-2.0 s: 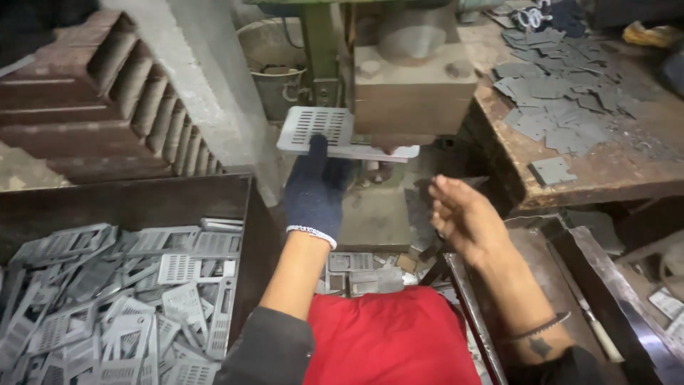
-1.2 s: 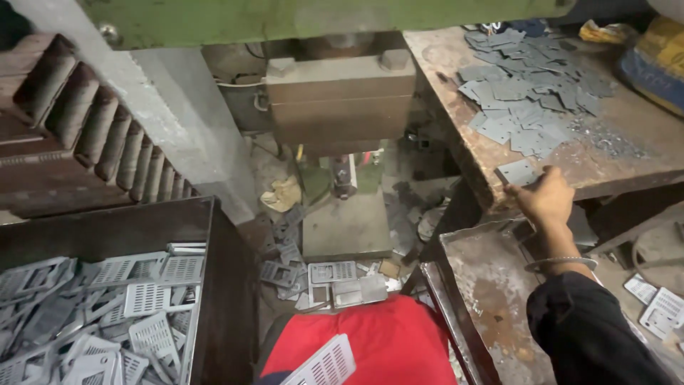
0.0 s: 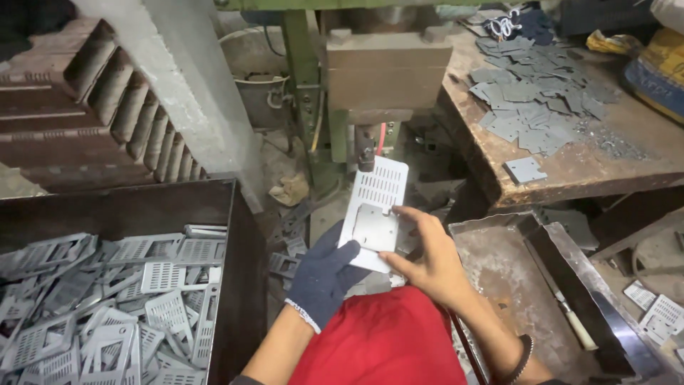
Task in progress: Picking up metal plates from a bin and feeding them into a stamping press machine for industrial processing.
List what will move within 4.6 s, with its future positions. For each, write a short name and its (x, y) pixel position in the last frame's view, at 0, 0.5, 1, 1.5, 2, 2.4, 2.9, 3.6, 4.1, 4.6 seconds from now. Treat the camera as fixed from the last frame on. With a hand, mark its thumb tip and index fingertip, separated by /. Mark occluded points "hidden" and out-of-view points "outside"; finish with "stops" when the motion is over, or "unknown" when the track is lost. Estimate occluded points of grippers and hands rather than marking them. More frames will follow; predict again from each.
slotted metal plate with window: (374, 212) (368, 211) (376, 220) (375, 220) (386, 212) (395, 172) (379, 170) (380, 163) (380, 163) (384, 158)
small square metal plate: (376, 228) (368, 232) (373, 239) (370, 238) (379, 233) (391, 183) (381, 164) (383, 155) (383, 157) (387, 151)
left hand: (351, 245)/(356, 221) (347, 246)/(353, 222) (351, 255)/(356, 229) (348, 252)/(355, 231) (356, 246)/(364, 224) (365, 198)/(375, 182) (354, 176)/(357, 167) (362, 184)/(350, 156) (364, 185)/(349, 155) (367, 174)/(351, 147)
right hand: (384, 258)/(399, 209) (381, 261)/(393, 210) (399, 227)/(396, 219) (397, 229)/(396, 222) (407, 227)/(406, 216) (423, 170)/(418, 159) (407, 147)/(409, 144) (412, 136)/(411, 132) (415, 139)/(411, 132) (420, 127)/(415, 125)

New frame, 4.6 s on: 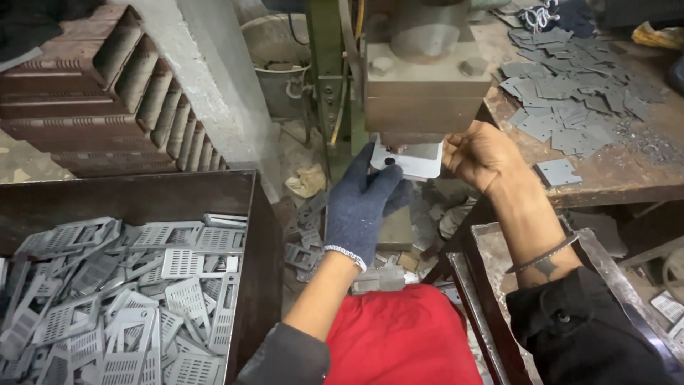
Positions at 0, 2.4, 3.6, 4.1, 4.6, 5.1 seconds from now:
slotted metal plate with window: hidden (146, 230) hidden hidden (347, 270) (367, 278)
left hand: (392, 172)/(376, 144) (140, 245)/(140, 231) unknown

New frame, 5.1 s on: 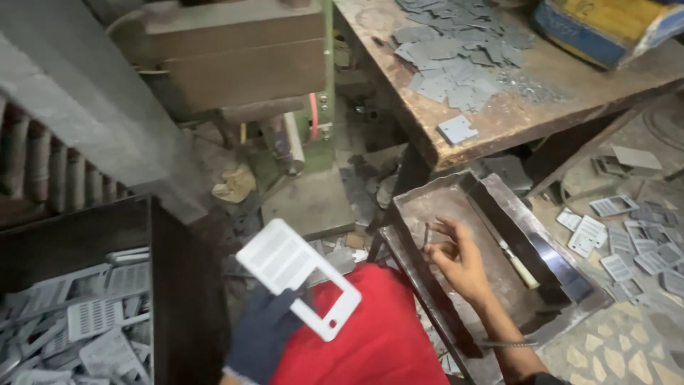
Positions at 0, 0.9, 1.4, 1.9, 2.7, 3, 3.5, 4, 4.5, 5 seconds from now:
slotted metal plate with window: (298, 278) (293, 242) (299, 251) (301, 257) (305, 259) (307, 252) (306, 247) (275, 221) (270, 219) (266, 216)
small metal hinge: (426, 235) hidden hidden (309, 263) (310, 272) (314, 277) (315, 276) (293, 238) (290, 232) (286, 232)
left hand: (287, 296)/(289, 274) (308, 262)/(302, 250) (305, 264)/(306, 254) (305, 270)/(303, 255) (302, 270)/(302, 255) (295, 267)/(301, 251) (297, 266)/(302, 251) (266, 242)/(268, 235) (267, 237)/(263, 221) (260, 232)/(253, 214)
right hand: (432, 253)/(438, 220) (315, 278)/(312, 249) (318, 274)/(310, 256) (319, 276)/(315, 264) (325, 270)/(313, 248) (324, 269)/(320, 248) (315, 275)/(317, 259) (332, 252)/(342, 238) (324, 246)/(319, 242) (318, 251)/(315, 250)

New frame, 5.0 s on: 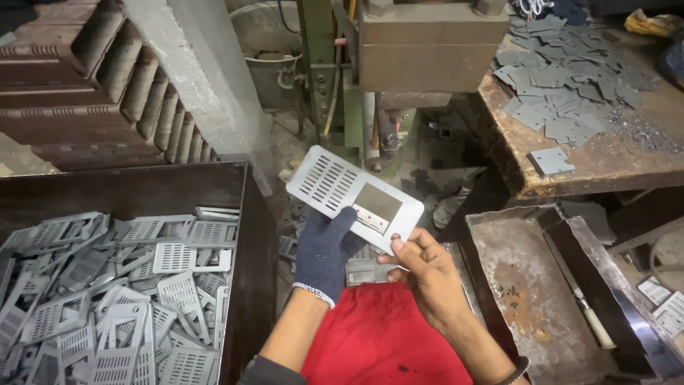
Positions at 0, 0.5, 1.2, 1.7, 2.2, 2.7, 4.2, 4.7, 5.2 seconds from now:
slotted metal plate with window: (355, 200) (362, 197) (363, 196) (379, 130) (392, 115) (400, 136) (401, 133) (407, 144) (345, 317)
small metal hinge: (370, 219) (381, 218) (381, 217) (396, 145) (404, 125) hidden hidden hidden hidden
left hand: (348, 213)/(341, 195) (341, 213)/(351, 201) (336, 212)/(346, 196) (353, 139)/(361, 144) (365, 113)/(368, 111) (354, 143)/(364, 123) (345, 131)/(354, 97) (354, 126)/(352, 104) (299, 314)/(299, 293)
right hand: (398, 243)/(393, 242) (415, 242)/(408, 238) (417, 247)/(411, 245) (433, 174)/(433, 175) (434, 144)/(440, 156) (434, 149)/(440, 159) (418, 144)/(424, 148) (503, 173)/(505, 177) (545, 176)/(589, 161)

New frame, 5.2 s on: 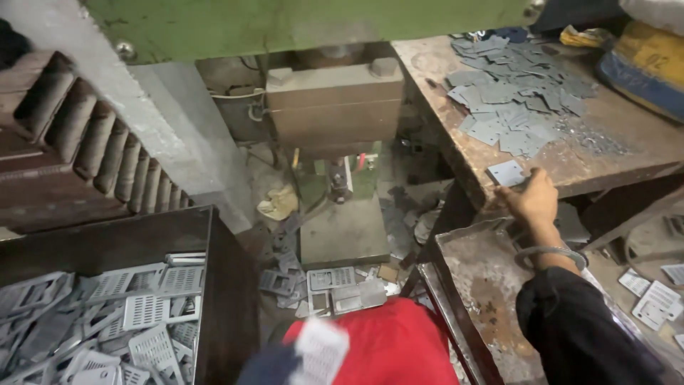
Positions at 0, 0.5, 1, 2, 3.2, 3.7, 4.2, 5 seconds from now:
slotted metal plate with window: (318, 353) (345, 294) (377, 220) (377, 225) (367, 189) (346, 189) (350, 179) (354, 172)
small square metal plate: (508, 172) (505, 168) (372, 238) (370, 247) (354, 206) (341, 189) (346, 178) (353, 171)
right hand: (497, 189)/(534, 172) (497, 180)/(531, 163) (390, 261)/(406, 217) (403, 232)/(403, 221) (404, 183)/(402, 172) (386, 162)/(380, 156) (388, 155)/(380, 150) (395, 145)/(390, 141)

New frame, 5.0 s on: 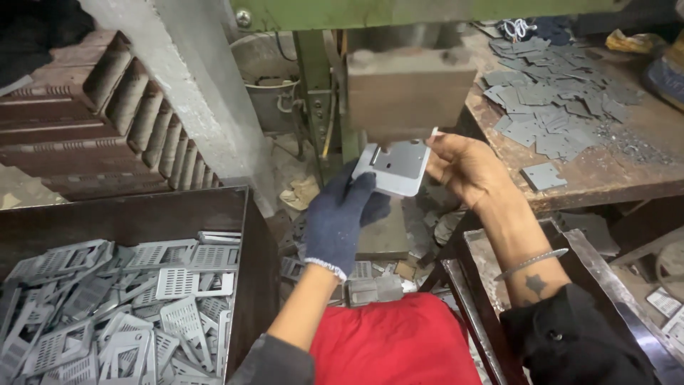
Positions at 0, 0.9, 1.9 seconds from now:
slotted metal plate with window: (394, 164) (420, 163) hidden
small square metal plate: (401, 159) (417, 166) hidden
left hand: (366, 180)/(365, 162) (379, 196)/(377, 170) (264, 261)/(259, 247)
right hand: (436, 140)/(430, 136) (460, 145)/(451, 144) (669, 286)/(654, 291)

